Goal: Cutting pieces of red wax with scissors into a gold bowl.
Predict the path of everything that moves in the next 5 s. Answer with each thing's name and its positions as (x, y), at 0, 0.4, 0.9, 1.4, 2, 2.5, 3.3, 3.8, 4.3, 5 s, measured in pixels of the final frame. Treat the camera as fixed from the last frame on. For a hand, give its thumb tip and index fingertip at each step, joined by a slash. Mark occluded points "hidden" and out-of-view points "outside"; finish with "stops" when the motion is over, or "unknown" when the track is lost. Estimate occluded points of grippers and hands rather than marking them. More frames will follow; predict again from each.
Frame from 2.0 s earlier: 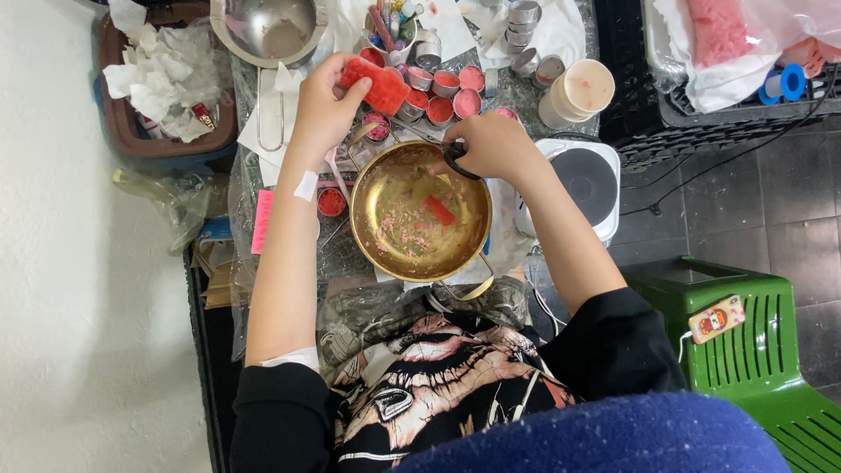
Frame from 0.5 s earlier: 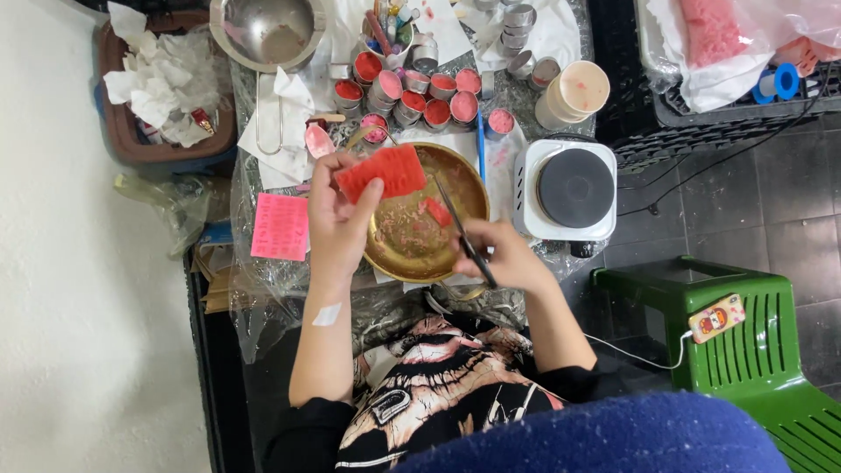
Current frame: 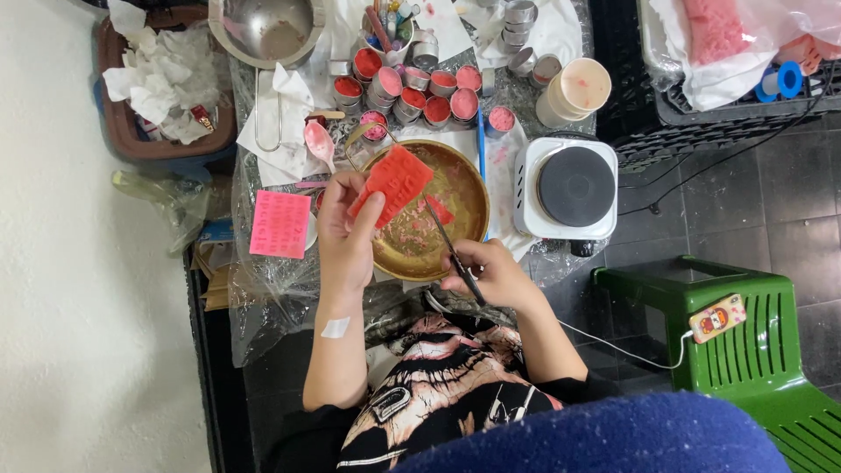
red wax sheet: (393, 184) (400, 190) (404, 191) (404, 193) (406, 198) (409, 200) (416, 208) stops
black-handled scissors: (451, 250) (450, 251) (452, 249) (450, 249) (449, 256) (450, 256) (451, 258) (460, 259) (469, 264) (462, 266)
left hand: (379, 197)/(365, 190) (386, 202)/(373, 196) (389, 205)/(375, 197) (388, 207)/(375, 196) (391, 209)/(377, 196) (395, 210)/(381, 196) (403, 216)/(389, 192) (408, 211)/(402, 192) (424, 207)/(428, 187) (434, 213)/(435, 191)
right hand: (442, 288)/(455, 273) (439, 287)/(453, 273) (442, 284)/(455, 275) (443, 288)/(452, 274) (443, 292)/(452, 279) (446, 295)/(453, 282) (448, 301)/(451, 281) (462, 304)/(468, 285) (469, 300)/(479, 286) (468, 307)/(470, 288)

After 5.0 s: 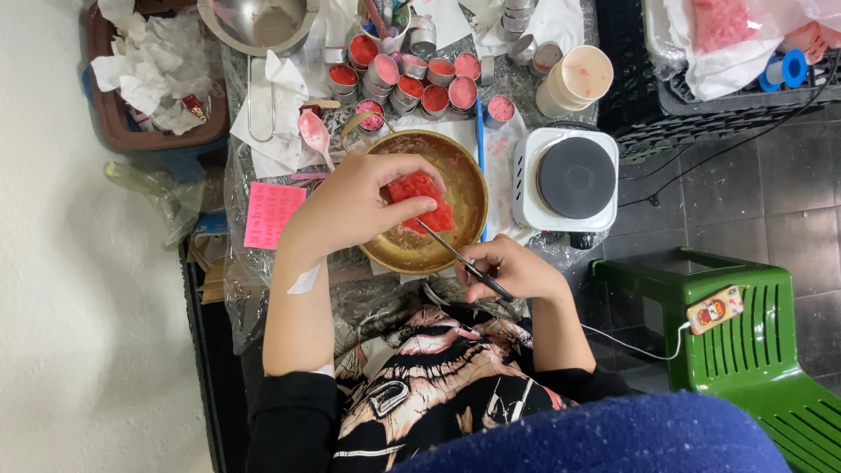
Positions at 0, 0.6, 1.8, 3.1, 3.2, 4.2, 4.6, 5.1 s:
red wax sheet: (420, 201) (451, 178) (455, 191) (439, 210) (438, 211) (435, 214) (449, 209) (456, 211)
black-handled scissors: (461, 259) (473, 245) (472, 248) (474, 254) (474, 254) (484, 252) (471, 255) (468, 259)
left hand: (434, 206)/(436, 184) (450, 213)/(408, 135) (433, 212)/(455, 167) (428, 224)/(435, 202) (428, 228)/(436, 206) (430, 233)/(435, 208) (441, 228)/(436, 200) (445, 230)/(441, 206)
right hand: (467, 301)/(470, 281) (467, 285)/(478, 269) (473, 293)/(479, 275) (489, 302)/(479, 281) (488, 303)/(484, 282) (491, 298)/(494, 274) (465, 296)/(467, 271) (458, 299)/(464, 278)

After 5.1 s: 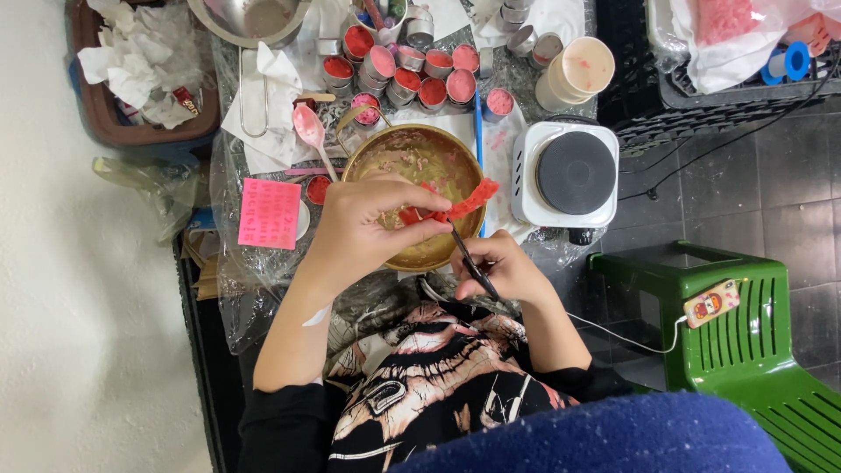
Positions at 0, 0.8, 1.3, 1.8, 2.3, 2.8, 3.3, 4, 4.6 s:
red wax sheet: (455, 209) (433, 209) (428, 200) (448, 200) (450, 198) (448, 197) (445, 195) (438, 195) (440, 183)
black-handled scissors: (467, 256) (484, 249) (489, 244) (484, 183) (493, 184) stops
left hand: (444, 228)/(440, 204) (427, 233)/(430, 214) (426, 211)/(431, 192) (438, 212)/(435, 192) (343, 142)/(333, 127) (354, 97)/(361, 79) (408, 149)/(414, 127) (414, 200)/(422, 189) (408, 209)/(411, 183)
right hand: (457, 296)/(463, 274) (490, 292)/(496, 271) (491, 289)/(488, 260) (459, 204)/(455, 206) (471, 195)/(462, 187) (469, 197)/(462, 193) (467, 196)/(460, 199) (463, 195)/(465, 190) (470, 198)/(458, 191)

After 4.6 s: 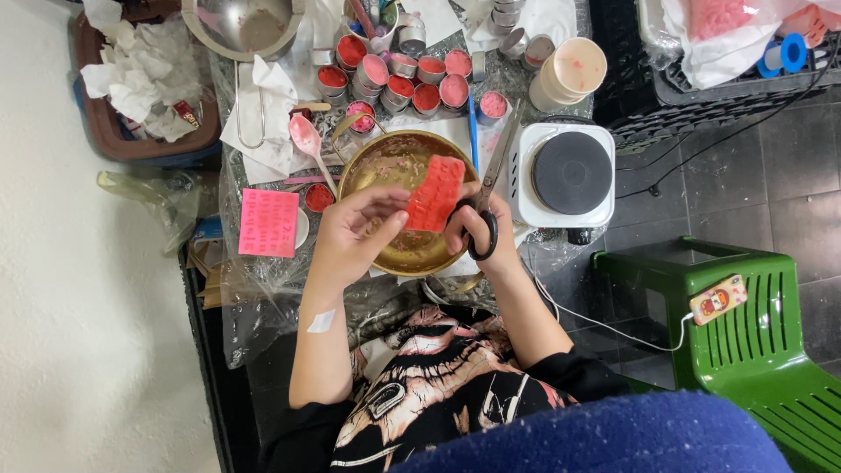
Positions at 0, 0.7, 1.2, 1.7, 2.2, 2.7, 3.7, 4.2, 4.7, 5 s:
red wax sheet: (435, 193) (381, 157) (389, 163) (395, 164) (408, 170) (428, 183) (429, 229) (424, 227) (430, 213) (426, 223)
black-handled scissors: (485, 192) (440, 250) (443, 248) (444, 255) (447, 263) (449, 263) (458, 271) (458, 270) (463, 256) (472, 259)
left hand: (404, 220)/(406, 194) (380, 201)/(367, 161) (387, 204)/(385, 178) (382, 201)/(384, 177) (381, 201)/(380, 175) (388, 199)/(395, 172) (432, 218)/(432, 207) (443, 230)/(448, 217) (425, 213)/(418, 194) (420, 224)/(419, 202)
right hand: (465, 207)/(454, 200) (430, 283)/(424, 273) (431, 283)/(432, 278) (433, 292)/(445, 285) (448, 307)/(439, 287) (455, 313)/(448, 291) (466, 318)/(464, 298) (464, 314)/(465, 296) (469, 303)/(465, 288) (479, 303)/(476, 288)

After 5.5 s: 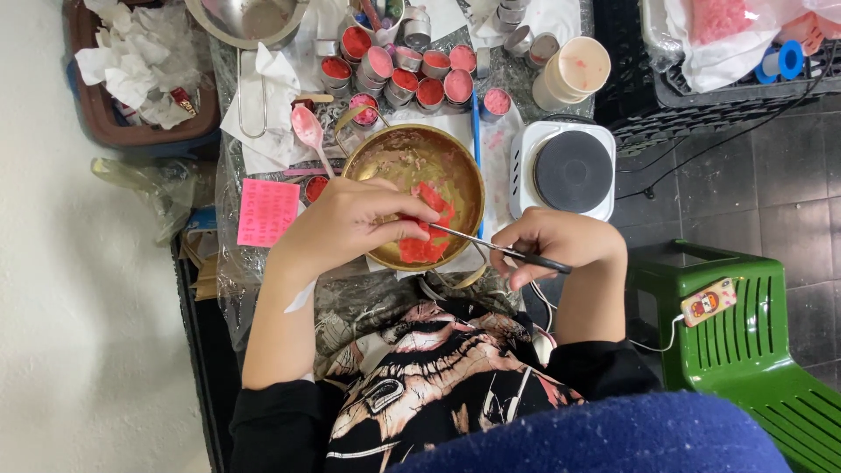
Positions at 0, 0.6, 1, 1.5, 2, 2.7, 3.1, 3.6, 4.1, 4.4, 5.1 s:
red wax sheet: (424, 231) (429, 235) (405, 181) (453, 185) (449, 187) (430, 190) (421, 172) (425, 187) stops
black-handled scissors: (502, 250) (515, 239) (504, 190) (491, 183) (485, 185) (477, 181) (480, 182) (495, 177) (495, 180) (493, 182) (493, 191)
left hand: (425, 237)/(432, 215) (430, 241)/(440, 220) (397, 157)/(395, 142) (369, 118)/(369, 108) (360, 90)/(357, 90) (405, 191)/(409, 178) (388, 183)/(391, 173) (405, 202)/(408, 188) (411, 208)/(404, 186) (409, 209)/(401, 188) (411, 211)/(401, 192)
right hand: (515, 293)/(512, 275) (527, 282)/(533, 263) (494, 217)/(474, 196) (459, 200)/(464, 209) (459, 199)/(461, 204) (448, 201)/(451, 202) (448, 202)/(451, 201) (465, 192)/(464, 192) (468, 195)/(466, 195) (466, 199)/(463, 198) (469, 207)/(457, 206)

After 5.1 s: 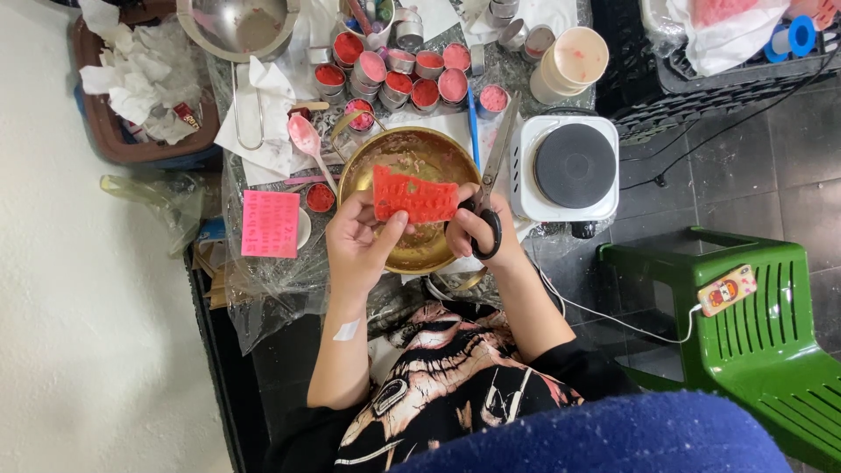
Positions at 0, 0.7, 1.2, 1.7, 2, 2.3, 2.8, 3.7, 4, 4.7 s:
red wax sheet: (414, 196) (413, 200) (396, 196) (394, 194) (395, 192) (397, 194) (391, 194) (400, 193) (385, 189) (394, 190)
black-handled scissors: (485, 192) (485, 192) (454, 215) (437, 235) (440, 235) (439, 240) (438, 240) (437, 245) (443, 240) (434, 244)
left hand: (402, 217)/(392, 197) (401, 219)/(394, 193) (391, 217)/(380, 193) (399, 220)/(383, 194) (401, 218)/(383, 191) (402, 218)/(385, 195) (373, 216)/(380, 213) (392, 213)/(391, 213) (383, 208)/(385, 212) (392, 205)/(382, 199)
right hand: (461, 209)/(450, 208) (460, 210)/(451, 211) (472, 252)/(414, 212) (447, 277)/(404, 255) (446, 275)/(410, 257) (439, 279)/(423, 270) stops

